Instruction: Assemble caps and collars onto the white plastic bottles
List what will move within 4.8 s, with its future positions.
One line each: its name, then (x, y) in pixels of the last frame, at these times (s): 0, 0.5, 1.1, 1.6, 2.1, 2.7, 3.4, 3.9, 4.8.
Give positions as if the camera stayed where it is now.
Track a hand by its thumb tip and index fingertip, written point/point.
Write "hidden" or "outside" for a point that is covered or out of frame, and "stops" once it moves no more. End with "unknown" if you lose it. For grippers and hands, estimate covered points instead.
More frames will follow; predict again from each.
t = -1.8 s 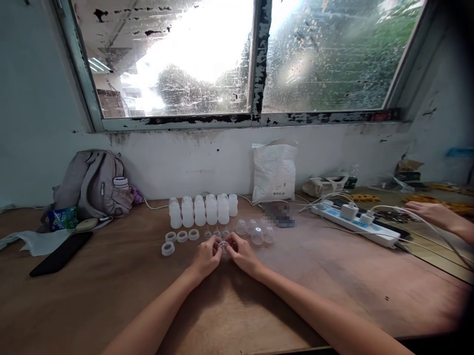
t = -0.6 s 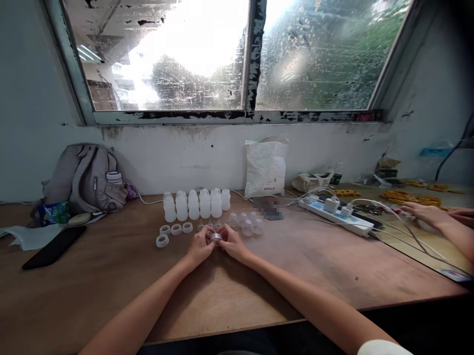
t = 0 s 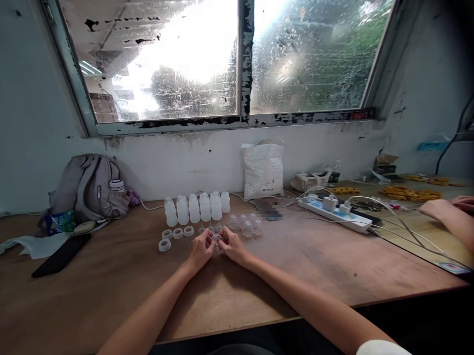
translucent collar with nipple: (216, 240) (211, 239) (210, 239) (212, 239) (216, 241) (211, 242) (209, 238) (201, 227) (210, 230)
white plastic bottle: (225, 202) (225, 202) (225, 202) (225, 202) (225, 202) (225, 202) (229, 199) (216, 243) (211, 248)
left hand: (215, 240)/(215, 240) (211, 241)/(211, 236) (208, 237)/(208, 233) (209, 239)/(211, 236) (220, 245)/(218, 235) (214, 245)/(217, 238) (210, 239)/(211, 232) (197, 227)/(196, 220) (213, 235)/(208, 226)
right hand: (219, 239)/(220, 239) (215, 242)/(212, 239) (214, 237)/(216, 236) (218, 232)/(221, 238) (221, 232)/(227, 240) (237, 210)/(235, 211) (230, 194)/(231, 191) (216, 235)/(218, 223) (219, 236)/(212, 225)

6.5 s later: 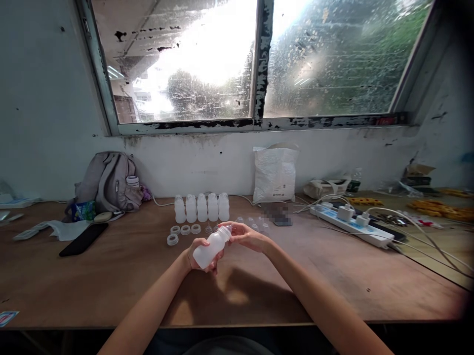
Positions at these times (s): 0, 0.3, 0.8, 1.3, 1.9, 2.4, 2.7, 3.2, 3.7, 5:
translucent collar with nipple: (224, 234) (224, 235) (227, 240) (227, 239) (228, 243) (229, 245) (229, 243) (227, 231) (222, 222) (230, 232)
white plastic bottle: (209, 250) (209, 251) (212, 254) (211, 253) (213, 255) (213, 258) (214, 257) (221, 253) (221, 239) (222, 241)
left hand: (209, 243)/(218, 257) (209, 245)/(221, 258) (212, 248)/(222, 262) (212, 248)/(222, 262) (213, 250)/(222, 264) (216, 252)/(224, 266) (218, 254)/(225, 266) (226, 252)/(230, 251) (227, 242)/(230, 238) (227, 251)/(223, 239)
right hand: (231, 240)/(220, 226) (231, 237)/(220, 227) (236, 246)/(224, 233) (235, 243)/(224, 233) (230, 234)/(229, 243) (232, 233)/(233, 244) (234, 237)/(232, 240) (224, 230)/(218, 231) (216, 216)/(214, 214) (244, 221)/(247, 227)

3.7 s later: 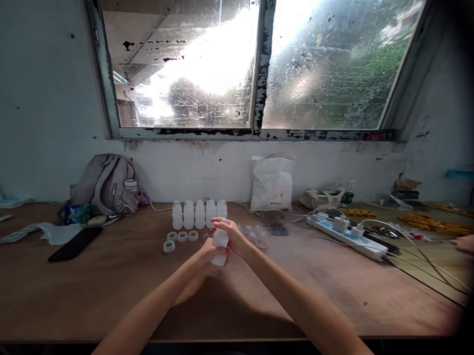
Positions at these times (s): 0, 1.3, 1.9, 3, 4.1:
translucent collar with nipple: (221, 230) (228, 241) (230, 241) stops
left hand: (226, 251)/(228, 247) (225, 261)/(222, 247) (231, 265)/(223, 245) stops
right hand: (215, 224)/(213, 222) (243, 230)/(246, 236) (234, 237)/(235, 231) (235, 235)/(236, 234) (236, 233)/(238, 235)

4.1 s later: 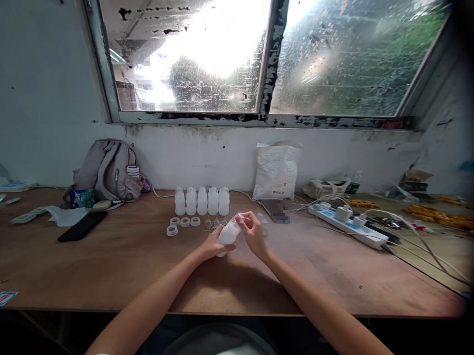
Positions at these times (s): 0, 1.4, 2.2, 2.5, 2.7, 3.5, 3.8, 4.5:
translucent collar with nipple: (235, 226) (231, 239) (217, 216) (224, 207) (244, 176) (235, 191) stops
white plastic bottle: (227, 236) (219, 248) (213, 230) (221, 223) (236, 190) (235, 200) stops
clear dome cap: (238, 221) (235, 236) (218, 206) (226, 201) (246, 171) (236, 187) stops
left hand: (235, 247)/(230, 235) (223, 239)/(223, 230) (219, 227)/(219, 217) (221, 229)/(221, 220) (219, 234)/(218, 222) (217, 235)/(219, 227) (217, 234)/(220, 228) (203, 218)/(206, 216)
right hand: (238, 218)/(240, 220) (233, 225)/(231, 237) (217, 208)/(215, 206) (226, 206)/(220, 198) (245, 172)/(246, 169) (236, 187)/(236, 184) (237, 187)/(237, 183) (234, 178)/(233, 179)

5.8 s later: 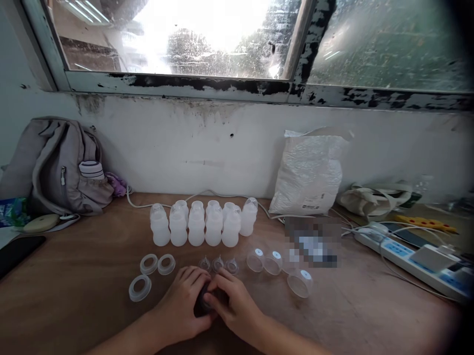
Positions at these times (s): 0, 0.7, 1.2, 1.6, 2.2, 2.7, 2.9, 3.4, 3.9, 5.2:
translucent collar ring: (203, 298) (212, 288) (212, 284) (219, 290) (223, 305) (221, 301) (220, 301) (221, 299) stops
clear silicone nipple: (210, 293) (214, 281) (212, 282) (221, 291) (225, 306) (222, 302) (222, 302) (223, 301) stops
left hand: (210, 312)/(217, 289) (208, 286)/(212, 283) (209, 295)/(216, 282) (224, 304)/(228, 293) (225, 323)/(230, 313) (224, 318)/(227, 311) (224, 317)/(225, 313) (225, 325)/(229, 309) (219, 318)/(226, 305) (224, 315)/(226, 309)
right hand: (209, 296)/(211, 299) (219, 276)/(217, 268) (221, 297)/(214, 284) (235, 310)/(224, 296) (235, 316)/(232, 317) (234, 318)/(228, 314) (234, 320)/(226, 314) (237, 318)/(230, 310) (232, 318)/(228, 305) (233, 313)/(231, 313)

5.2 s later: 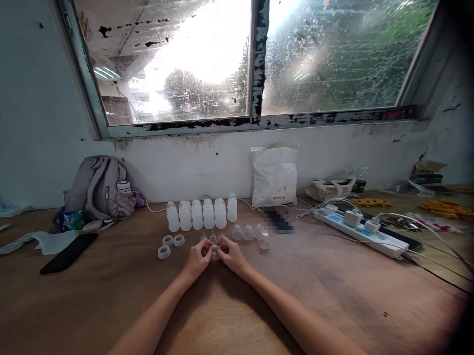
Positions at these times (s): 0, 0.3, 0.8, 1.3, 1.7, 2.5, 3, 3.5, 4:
translucent collar ring: (214, 248) (214, 249) (213, 250) (209, 252) (209, 251) (219, 249) (216, 258) (209, 246) (205, 243)
clear silicone nipple: (214, 247) (214, 247) (213, 248) (210, 250) (210, 249) (220, 245) (216, 256) (209, 243) (205, 240)
white plastic bottle: hidden hidden hidden hidden hidden hidden hidden (216, 202) (213, 193)
left hand: (213, 249)/(215, 248) (212, 253)/(213, 249) (211, 250)/(212, 249) (207, 252)/(207, 250) (209, 250)/(208, 248) (213, 247)/(219, 242) (219, 259)/(217, 253) (209, 247)/(208, 243) (207, 243)/(207, 238)
right hand: (218, 248)/(217, 249) (220, 254)/(216, 249) (219, 251)/(215, 249) (215, 257)/(210, 252) (214, 255)/(213, 254) (222, 235)/(225, 245) (221, 213)/(221, 213) (214, 199)/(214, 196) (216, 190)/(217, 186)

